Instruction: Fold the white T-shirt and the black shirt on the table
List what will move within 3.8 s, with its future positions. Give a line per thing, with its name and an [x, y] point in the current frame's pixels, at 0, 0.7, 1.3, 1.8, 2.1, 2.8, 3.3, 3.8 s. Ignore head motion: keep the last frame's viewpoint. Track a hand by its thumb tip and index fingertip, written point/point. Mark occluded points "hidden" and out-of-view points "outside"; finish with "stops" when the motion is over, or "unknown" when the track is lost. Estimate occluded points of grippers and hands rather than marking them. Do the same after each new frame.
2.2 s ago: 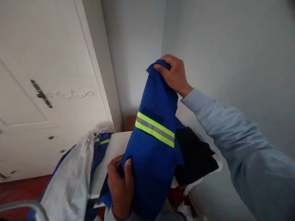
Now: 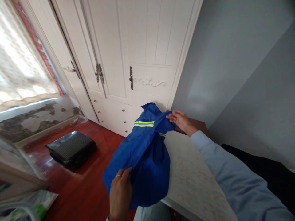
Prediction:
blue work jacket with reflective stripes: [141, 157] [143, 155] [147, 158] [142, 153] [142, 148] [137, 149] [135, 150] [148, 137]
left hand: [126, 173]/[131, 167] [141, 162]/[134, 153] [135, 150]/[136, 151] [145, 166]/[143, 164] [148, 156]/[139, 144] [152, 165]/[148, 153] [152, 165]/[149, 153] [164, 169]/[156, 153]

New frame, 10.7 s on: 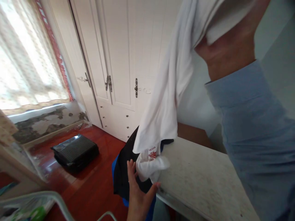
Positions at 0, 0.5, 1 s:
white T-shirt with red leaf print: [160, 163] [144, 141] [145, 156]
left hand: [155, 179]/[129, 162] [101, 176]/[85, 184] [134, 174]/[130, 169]

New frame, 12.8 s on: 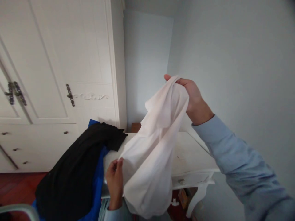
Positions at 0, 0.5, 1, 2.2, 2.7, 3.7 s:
white T-shirt with red leaf print: [152, 150] [154, 167] [159, 172] [157, 167] [156, 166] [154, 171]
right hand: [169, 77]/[163, 83] [209, 116]/[207, 115] [182, 145]/[181, 145] [189, 135]/[190, 131] [186, 147]/[182, 145] [168, 148]/[166, 145]

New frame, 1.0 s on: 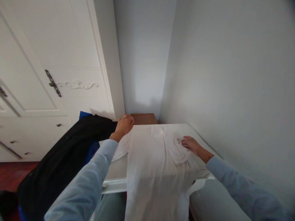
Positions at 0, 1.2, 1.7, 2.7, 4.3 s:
white T-shirt with red leaf print: [154, 169] [153, 161] [152, 160] [150, 164] [147, 158]
left hand: [132, 121]/[133, 120] [127, 137]/[128, 133] [113, 136]/[115, 134] [139, 141]/[137, 136] [137, 134]/[136, 128]
right hand: [182, 139]/[180, 139] [190, 128]/[191, 123] [186, 140]/[181, 138] [166, 142]/[164, 138] [194, 131]/[195, 131]

